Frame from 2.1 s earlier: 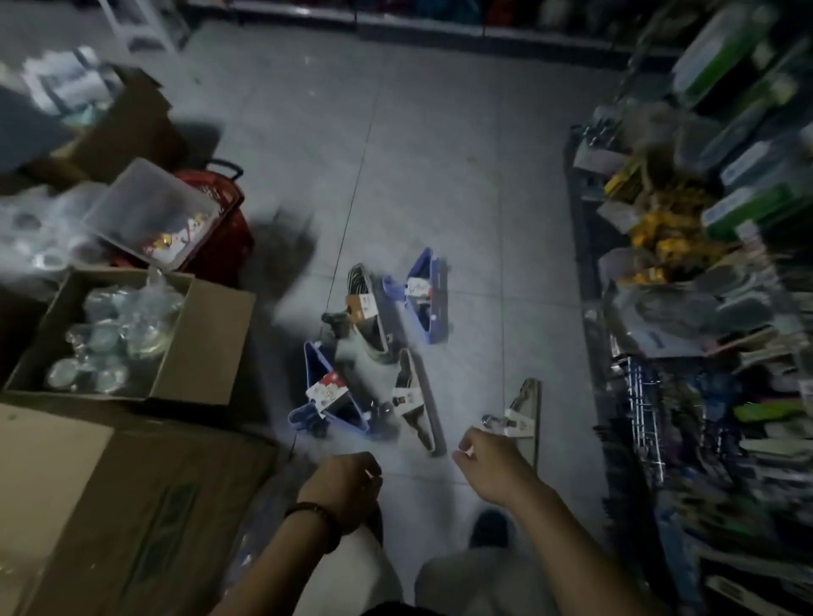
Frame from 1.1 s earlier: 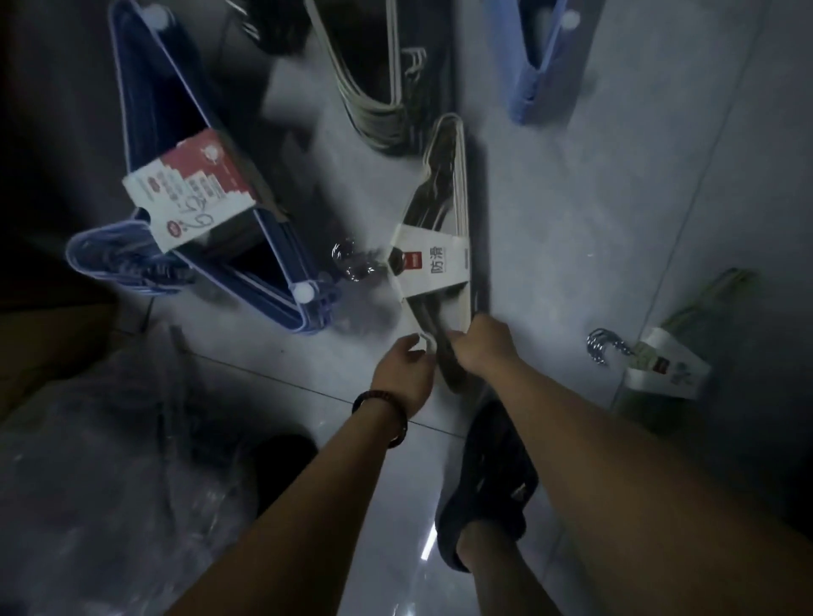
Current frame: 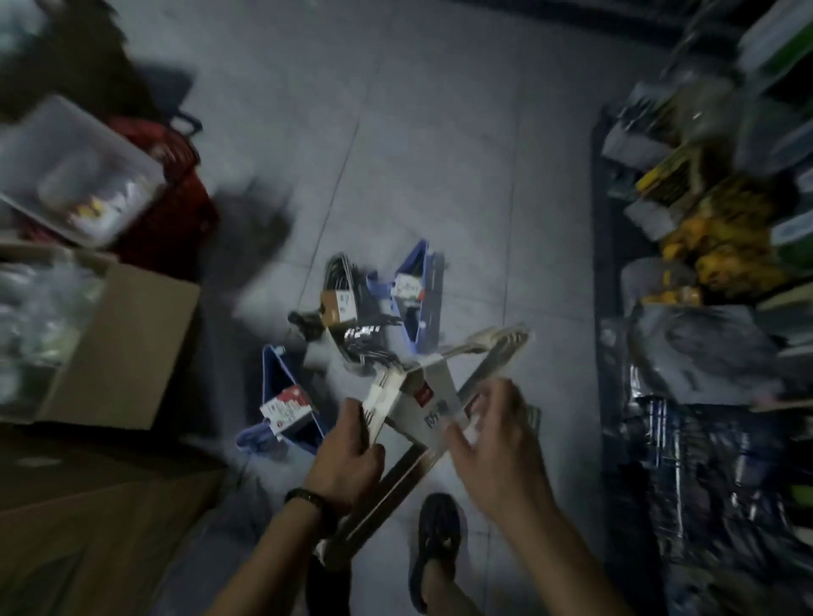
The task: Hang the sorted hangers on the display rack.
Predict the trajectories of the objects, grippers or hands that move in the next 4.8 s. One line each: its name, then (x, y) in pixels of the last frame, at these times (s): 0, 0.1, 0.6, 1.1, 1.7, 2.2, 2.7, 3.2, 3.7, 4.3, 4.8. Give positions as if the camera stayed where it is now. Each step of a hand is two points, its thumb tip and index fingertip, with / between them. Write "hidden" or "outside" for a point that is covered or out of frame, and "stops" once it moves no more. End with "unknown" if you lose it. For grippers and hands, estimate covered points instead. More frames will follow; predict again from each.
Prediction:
beige hanger pack with white label: (423, 406) (438, 409) outside hidden hidden hidden hidden hidden hidden hidden hidden
left hand: (375, 451)/(371, 432) (377, 451)/(377, 412) outside unknown
right hand: (440, 423)/(471, 395) (459, 414)/(500, 343) outside unknown

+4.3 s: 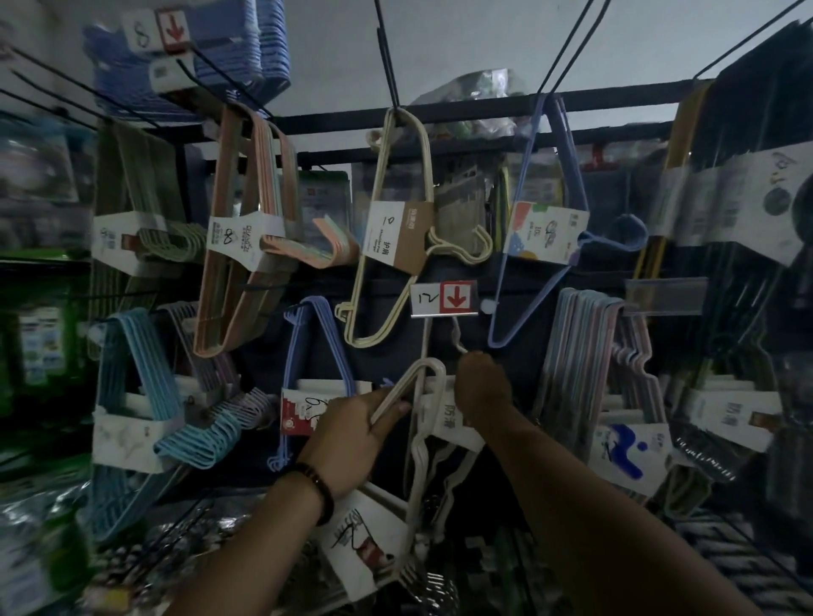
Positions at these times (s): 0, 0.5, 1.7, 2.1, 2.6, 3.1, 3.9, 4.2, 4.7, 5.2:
beige hanger bundle with white labels: (366, 527) (387, 524) (445, 472) (442, 464) (449, 427) (446, 416) stops
left hand: (404, 403)/(411, 397) (395, 390)/(406, 396) (409, 420)/(421, 358) (408, 425)/(405, 361) (432, 453)/(426, 393) (379, 551)/(382, 544) unknown
right hand: (468, 374)/(467, 368) (479, 365)/(480, 383) (480, 406)/(483, 394) (466, 399)/(471, 381) (474, 371)/(476, 370) (400, 451)/(413, 446) unknown

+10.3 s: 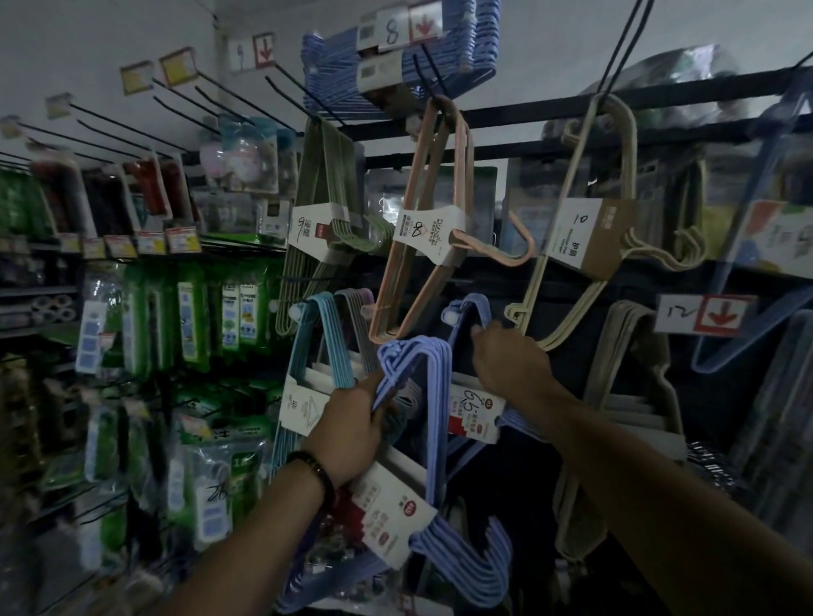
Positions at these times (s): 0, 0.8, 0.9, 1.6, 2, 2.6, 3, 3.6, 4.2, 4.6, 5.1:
blue hanger bundle with red and white labels: (387, 502) (463, 443) (466, 434) (458, 421) stops
left hand: (383, 392)/(399, 361) (450, 354)/(441, 321) (460, 377)/(443, 331) (441, 482)/(440, 474) outside unknown
right hand: (484, 330)/(485, 333) (475, 344)/(487, 342) (480, 340)/(489, 342) (486, 369)/(510, 354) outside unknown

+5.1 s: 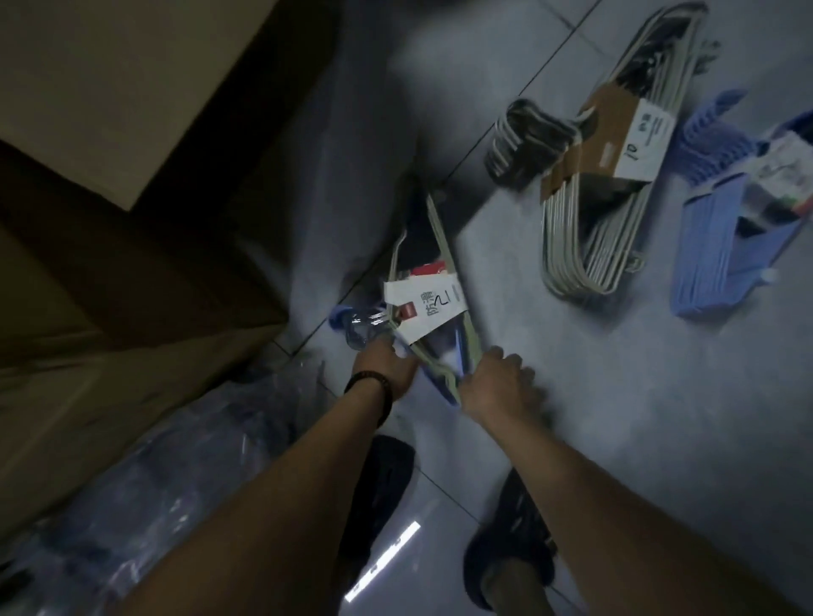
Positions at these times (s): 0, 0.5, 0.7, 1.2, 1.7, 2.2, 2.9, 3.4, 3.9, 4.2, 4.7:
blue hanger pack with red and white label: (419, 286) (421, 298) (421, 304) (423, 429) hidden hidden hidden hidden hidden hidden hidden
green hanger pack with white label: (426, 305) (420, 309) (420, 313) (517, 488) hidden hidden hidden hidden hidden hidden hidden
left hand: (421, 354)/(405, 340) (421, 358)/(420, 364) (427, 372)/(415, 376) (381, 586)/(336, 502) unknown
right hand: (465, 379)/(489, 370) (456, 389)/(455, 386) (456, 401)/(449, 404) (671, 493)/(668, 331) unknown

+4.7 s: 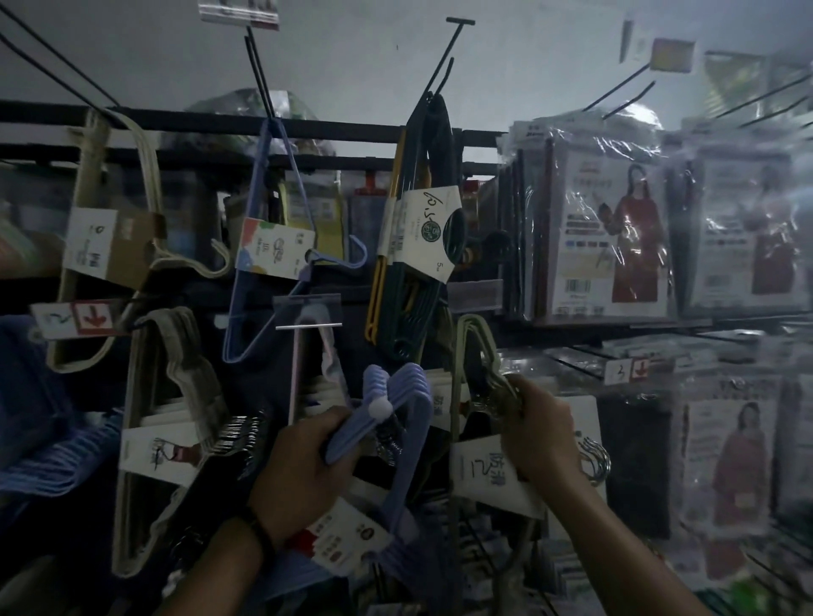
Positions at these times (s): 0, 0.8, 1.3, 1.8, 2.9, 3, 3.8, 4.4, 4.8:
blue hanger pack with red and white label: (346, 531) (367, 527) (376, 509) (348, 514) outside outside outside outside hidden
green hanger pack with white label: (493, 472) (487, 447) (474, 421) (440, 407) hidden hidden hidden hidden hidden
left hand: (363, 439)/(375, 424) (407, 414)/(420, 404) (397, 396)/(409, 395) (348, 401)/(361, 396) outside outside outside unknown
right hand: (509, 393)/(497, 383) (509, 367)/(500, 360) (483, 357)/(476, 367) (454, 354)/(460, 365) outside outside outside unknown

